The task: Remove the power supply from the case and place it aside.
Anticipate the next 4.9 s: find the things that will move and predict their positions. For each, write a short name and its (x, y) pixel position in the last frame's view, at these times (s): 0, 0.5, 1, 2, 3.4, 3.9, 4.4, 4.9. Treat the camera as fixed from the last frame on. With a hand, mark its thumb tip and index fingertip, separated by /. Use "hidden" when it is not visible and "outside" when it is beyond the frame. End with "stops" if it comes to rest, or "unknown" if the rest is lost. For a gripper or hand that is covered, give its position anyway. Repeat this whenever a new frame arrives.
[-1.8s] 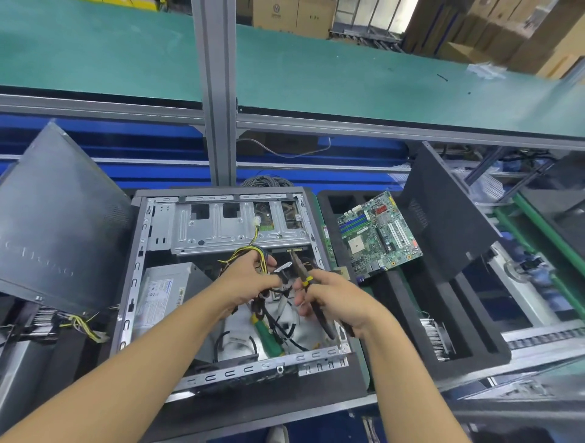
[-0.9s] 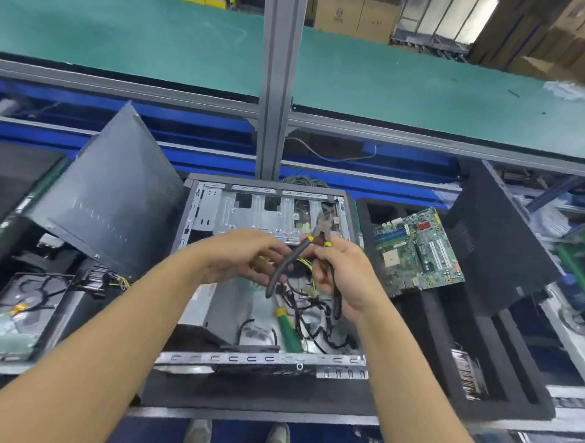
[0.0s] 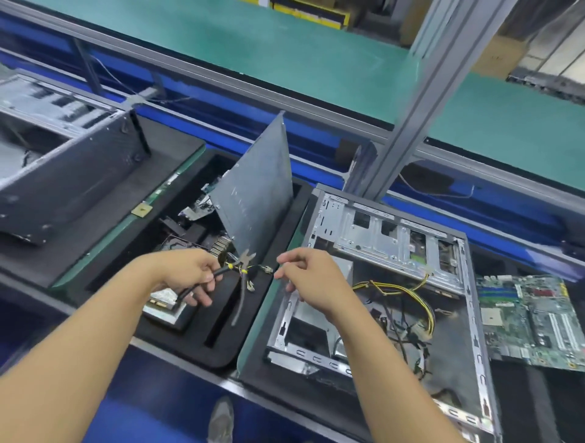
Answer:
black-handled cutting pliers: (233, 279) (255, 318) (260, 315) (336, 351) stops
gray power supply with cables: (311, 315) (311, 315) (311, 315) (320, 301) (352, 307) (445, 268) (550, 237) (535, 251)
left hand: (207, 273)/(214, 283) (226, 311)/(228, 308) (243, 304)/(234, 298) (337, 324)/(355, 265) (356, 256)/(356, 251) (354, 266)/(370, 245) (402, 242)/(398, 251) (380, 213)/(384, 219)
right hand: (287, 269)/(277, 262) (296, 267)/(285, 263) (324, 270)/(315, 266) (325, 339)/(329, 268) (382, 299)/(397, 282) (499, 287)/(486, 294) (581, 273)/(481, 248) (583, 280)/(528, 275)

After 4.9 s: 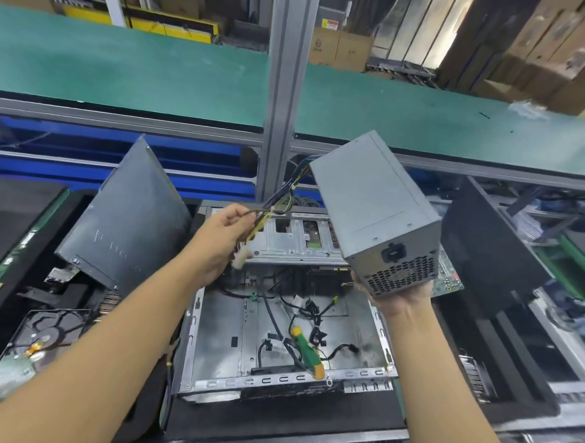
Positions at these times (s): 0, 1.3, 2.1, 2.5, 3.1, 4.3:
gray power supply with cables: (377, 215) (534, 292) (541, 327) (522, 345) (525, 322) (439, 240)
green motherboard: (447, 276) (447, 276) (447, 276) (504, 248) (470, 243) (427, 230)
left hand: (253, 218)/(255, 223) (484, 248)/(474, 262) (430, 286)/(438, 286) (444, 266)/(461, 267) (447, 273)/(459, 270) (421, 258)/(432, 256)
right hand: (403, 230)/(377, 236) outside (552, 323)/(570, 274) (520, 345)/(525, 294) (524, 311)/(544, 278) (433, 234)/(446, 213)

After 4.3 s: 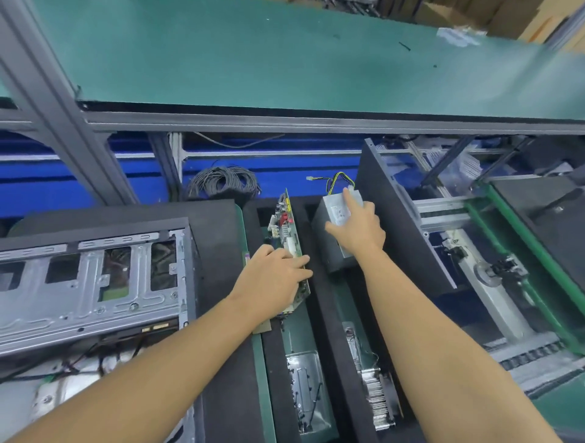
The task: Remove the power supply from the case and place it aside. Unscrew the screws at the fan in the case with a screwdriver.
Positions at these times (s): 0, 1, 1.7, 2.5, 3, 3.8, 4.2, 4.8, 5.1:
gray power supply with cables: (338, 230) (346, 259) (366, 268) stops
green motherboard: (285, 245) (307, 246) (309, 253) (319, 263) stops
green and yellow screwdriver: outside outside outside outside outside (108, 441) outside outside outside
left hand: (297, 273)/(316, 265) (329, 288)/(351, 266) (337, 301)/(358, 275) (186, 328)/(210, 323) outside outside outside outside outside
right hand: (328, 225)/(345, 193) (367, 265)/(361, 252) (396, 283)/(383, 271) (235, 317)/(221, 301) outside/(110, 439) outside/(138, 436) (85, 437)/(116, 416) outside outside

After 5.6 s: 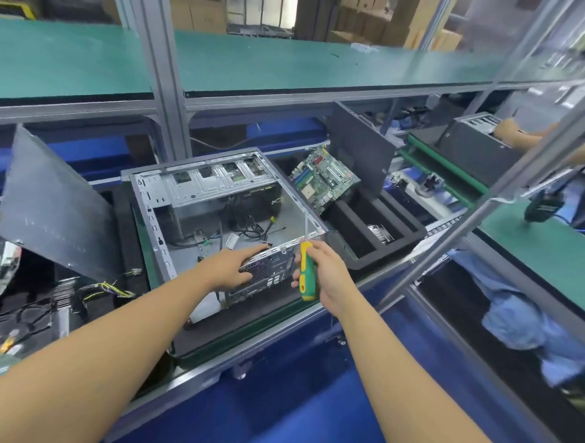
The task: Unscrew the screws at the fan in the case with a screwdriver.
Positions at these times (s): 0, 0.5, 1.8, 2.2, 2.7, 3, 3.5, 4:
green and yellow screwdriver: (307, 260) (305, 305) (296, 305) (292, 305) (297, 304) (295, 288) (302, 300) (294, 291)
left hand: (250, 272)/(269, 242) (262, 270)/(268, 239) stops
right hand: (306, 249)/(299, 247) (302, 287)/(292, 283) (289, 289)/(279, 288) (287, 292)/(273, 309) (290, 288)/(284, 302) (291, 289)/(299, 295) (295, 287)/(287, 302) (289, 291)/(297, 303)

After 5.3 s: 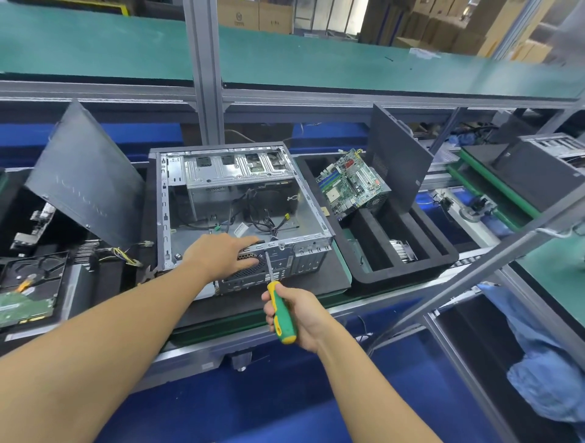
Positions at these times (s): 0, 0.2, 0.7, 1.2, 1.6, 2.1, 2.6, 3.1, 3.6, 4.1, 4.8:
green and yellow screwdriver: (279, 304) (277, 305) (277, 306) (279, 295) (276, 306) (279, 293) (279, 303) (281, 290) (284, 303) (281, 292) (278, 292)
right hand: (273, 288)/(263, 301) (273, 291)/(269, 304) (276, 291)/(257, 307) (278, 288)/(276, 308) (275, 296)/(255, 308) (283, 293)/(277, 310) (277, 292)/(258, 299) (283, 287)/(289, 306) (283, 295)/(263, 295) (280, 292)/(284, 295) (284, 293)/(278, 310)

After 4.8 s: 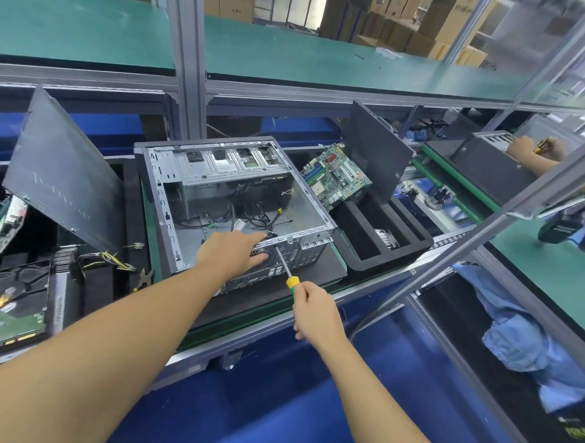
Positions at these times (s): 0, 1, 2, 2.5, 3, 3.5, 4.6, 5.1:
right hand: (299, 285)/(295, 301) (300, 281)/(304, 290) (299, 283)/(304, 283) (297, 281)/(287, 298) (305, 282)/(294, 294) (295, 286)/(291, 283) (296, 287)/(299, 293) (300, 285)/(300, 299)

